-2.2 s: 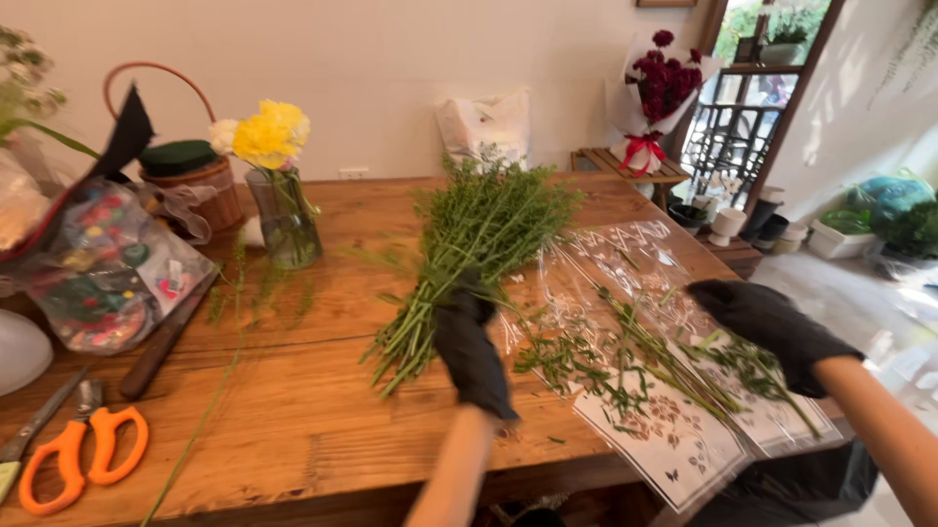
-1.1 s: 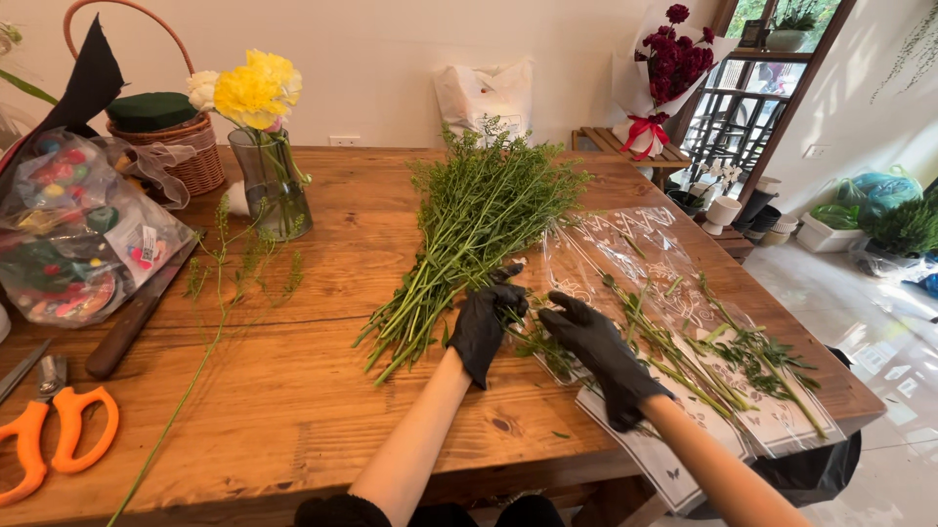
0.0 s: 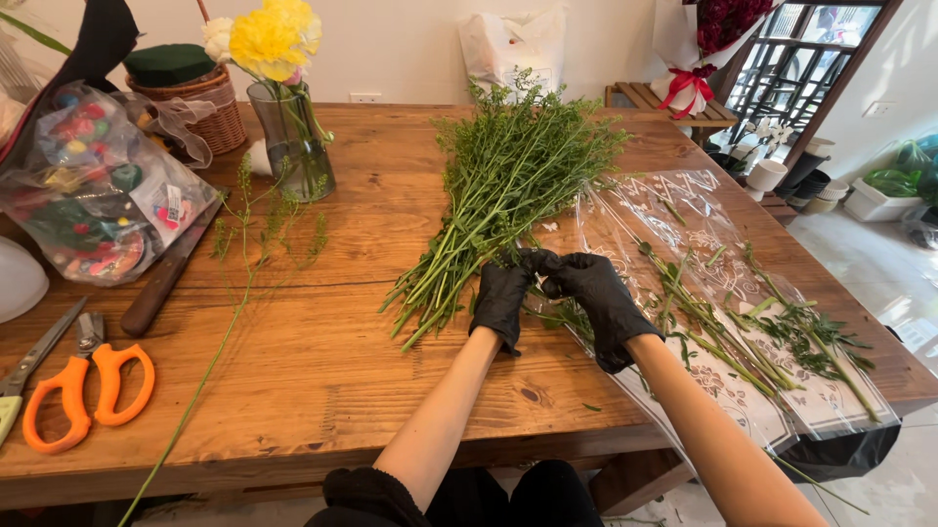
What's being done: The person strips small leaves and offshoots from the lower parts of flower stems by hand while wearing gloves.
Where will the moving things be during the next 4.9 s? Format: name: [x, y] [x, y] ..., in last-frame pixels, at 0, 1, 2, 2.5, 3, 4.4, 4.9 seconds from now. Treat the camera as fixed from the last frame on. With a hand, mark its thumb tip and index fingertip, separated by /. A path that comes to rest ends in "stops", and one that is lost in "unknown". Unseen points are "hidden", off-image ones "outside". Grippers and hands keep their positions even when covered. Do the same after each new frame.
thin green flower stem: [623, 329] [602, 328] [638, 326] [620, 331] [614, 303] [589, 318] [584, 321]
left hand: [534, 266]/[529, 256] [521, 247]/[490, 246] [518, 250]/[537, 252] [528, 253]/[543, 244] [533, 255]/[540, 236] [497, 231]/[505, 241] [529, 239]/[526, 240]
right hand: [540, 262]/[544, 271] [553, 301]/[559, 306] [570, 286]/[576, 268] [533, 279]/[543, 281] [579, 262]/[579, 264] [551, 294]/[547, 274] [546, 278]/[551, 268]

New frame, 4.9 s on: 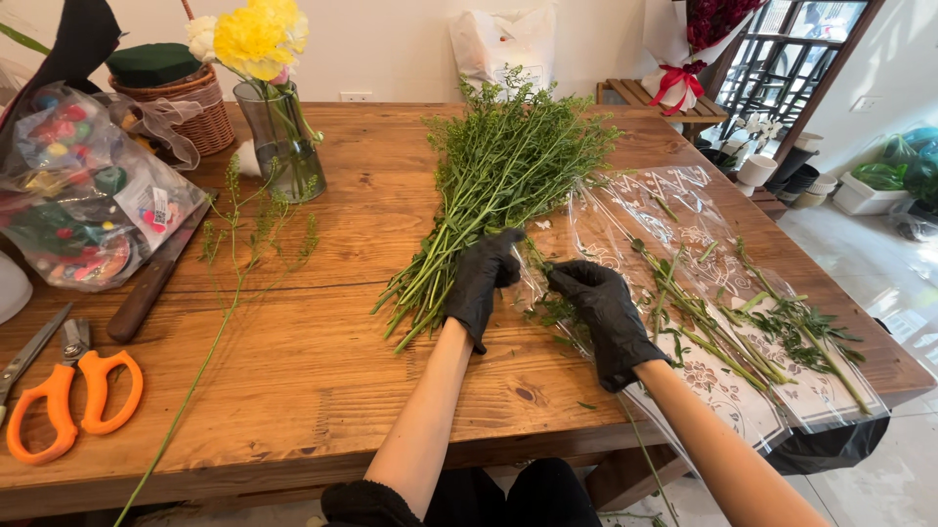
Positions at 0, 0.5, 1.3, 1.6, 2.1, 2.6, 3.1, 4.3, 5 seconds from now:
thin green flower stem: [579, 322] [583, 316] [567, 328] [562, 341] [564, 340] [565, 329] [590, 334] [618, 349] [615, 352]
left hand: [523, 239]/[520, 240] [528, 235]/[526, 251] [540, 241]/[540, 253] [524, 238]/[522, 248] [538, 246]/[540, 266] [508, 238]/[518, 233] [552, 251]/[550, 264] [597, 300]/[587, 285] [529, 263]/[532, 260]
right hand: [540, 278]/[545, 269] [551, 252]/[557, 246] [534, 263]/[530, 273] [536, 293]/[537, 301] [542, 295]/[547, 295] [542, 320]/[552, 305] [582, 324]/[583, 330] [611, 329]/[597, 325] [603, 326]/[593, 326]

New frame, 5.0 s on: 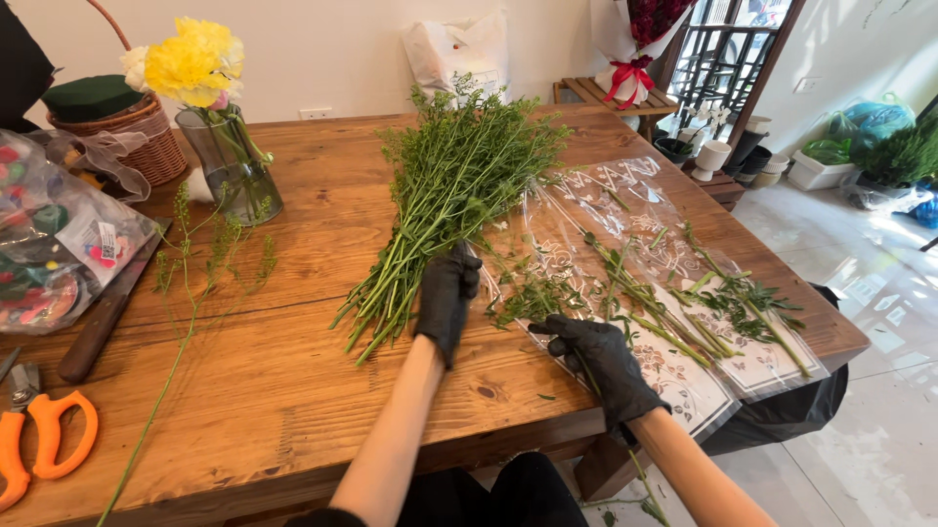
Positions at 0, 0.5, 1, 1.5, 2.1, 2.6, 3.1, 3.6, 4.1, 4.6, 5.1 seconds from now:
thin green flower stem: [569, 347] [563, 355] [566, 358] [559, 356] [566, 356] [567, 353] [570, 352] [574, 353] [567, 358] [580, 240] [111, 405]
left hand: [482, 268]/[485, 265] [514, 290]/[517, 293] [537, 291]/[518, 310] [545, 294]/[517, 300] [489, 269]/[487, 270] [449, 252]/[443, 254] [507, 277]/[501, 265] [480, 257]/[476, 262] [521, 285]/[516, 302] [545, 358]/[553, 383] [95, 462]/[79, 456]
right hand: [555, 322]/[548, 323] [555, 322]/[551, 327] [547, 331]/[544, 333] [545, 334]/[543, 335] [551, 328]/[541, 333] [559, 333]/[549, 337] [562, 331]/[550, 335] [563, 332]/[547, 331] [564, 340]/[550, 329] [579, 212]/[556, 218] [502, 329]/[482, 306]

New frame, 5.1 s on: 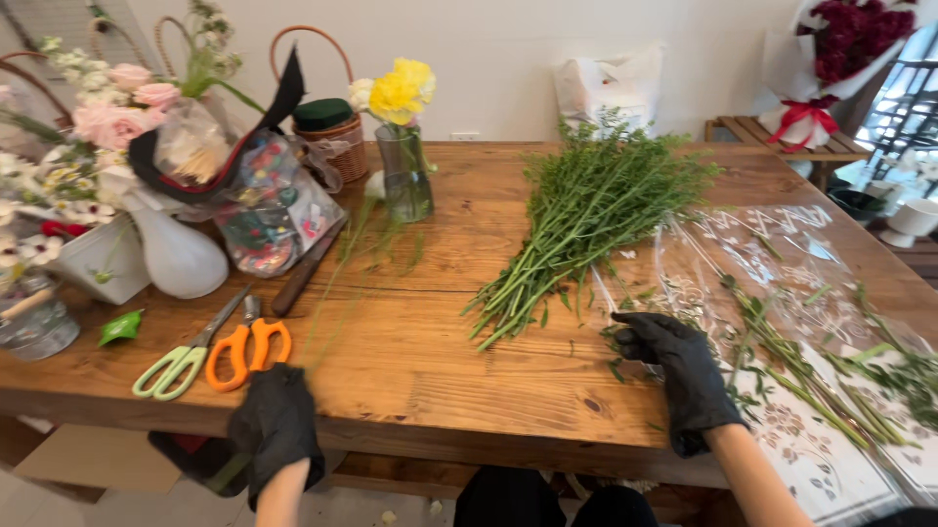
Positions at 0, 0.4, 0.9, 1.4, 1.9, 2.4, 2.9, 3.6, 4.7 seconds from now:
thin green flower stem: [312, 337] [317, 301] stops
thin green flower stem: hidden hidden [576, 197] [700, 246] [702, 320] [718, 335] [678, 317] [644, 297] [664, 301]
left hand: [302, 373]/[292, 365] [513, 270]/[505, 273] [558, 230]/[543, 222] [721, 367]/[707, 354] [696, 325]/[689, 335] [589, 245]/[603, 231] [564, 228]/[578, 224] [550, 231]/[564, 227] [563, 249]/[559, 247]
right hand: [635, 345]/[619, 320] [641, 333]/[629, 332] [630, 328]/[617, 330] [727, 272]/[702, 257] [738, 380]/[735, 366] [825, 418]/[811, 386] [631, 270]/[635, 265] [581, 252]/[584, 247] [571, 266]/[575, 274]

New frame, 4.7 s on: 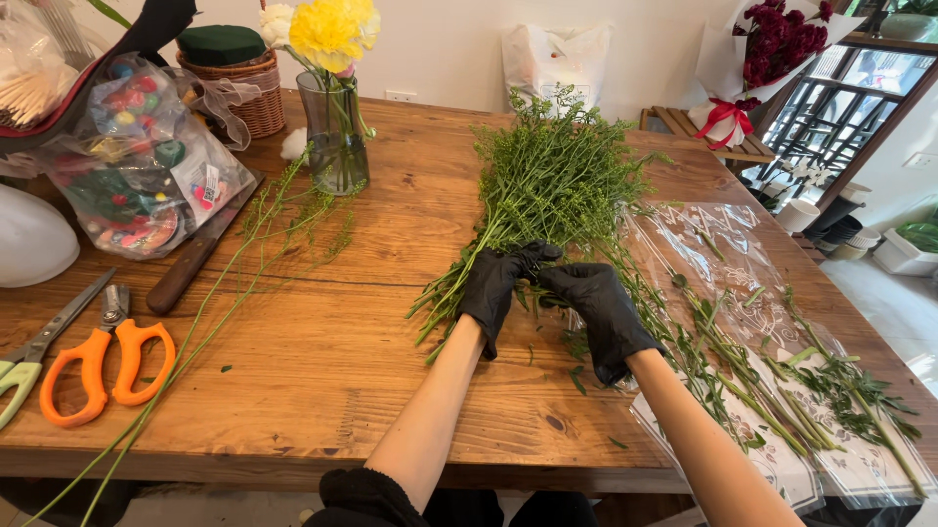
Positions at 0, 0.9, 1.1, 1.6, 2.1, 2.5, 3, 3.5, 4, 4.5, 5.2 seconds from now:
thin green flower stem: [630, 310] [624, 324] [616, 325] [610, 338] [614, 338] [619, 336] [626, 342] [635, 353] [650, 367] [643, 353] [654, 380]
left hand: [519, 244]/[513, 239] [535, 248]/[545, 247] [534, 269]/[541, 257] [518, 278]/[514, 272] [574, 273]/[580, 260] [549, 288]/[558, 281] [565, 278]/[565, 298] [567, 284]/[569, 295] [586, 288]/[592, 280] [534, 246]/[534, 259] [589, 287]/[604, 294]
right hand: [537, 270]/[538, 278] [563, 266]/[552, 265] [543, 290]/[530, 266] [555, 312]/[544, 283] [565, 273]/[558, 292] [563, 317]/[563, 320] [604, 356]/[611, 360] [628, 384]/[638, 390] [674, 416]/[671, 412] [673, 423]/[667, 417] [616, 342]/[618, 308]

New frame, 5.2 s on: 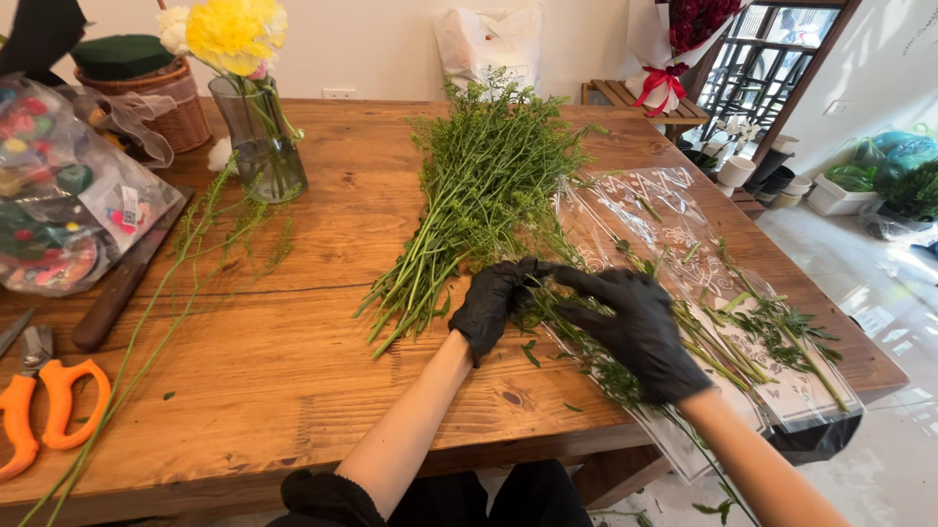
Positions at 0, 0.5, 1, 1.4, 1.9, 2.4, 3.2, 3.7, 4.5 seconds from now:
thin green flower stem: [601, 344] [574, 335] [588, 354] [661, 325] [658, 329] [614, 309] [597, 297] stops
left hand: [533, 263]/[550, 268] [510, 259]/[518, 260] [510, 243]/[536, 246] [570, 286]/[587, 289] [596, 220]/[609, 200] [531, 215]/[547, 202] [496, 196]/[535, 195] [532, 261]/[545, 231] [522, 223]/[537, 218]
right hand: [560, 313]/[557, 280] [544, 324]/[548, 322] [608, 427]/[619, 387] [694, 363]/[696, 366] [708, 374]/[704, 350] [599, 287]/[597, 257] [578, 253]/[561, 242] [545, 268]/[543, 242] [556, 272]/[557, 280]

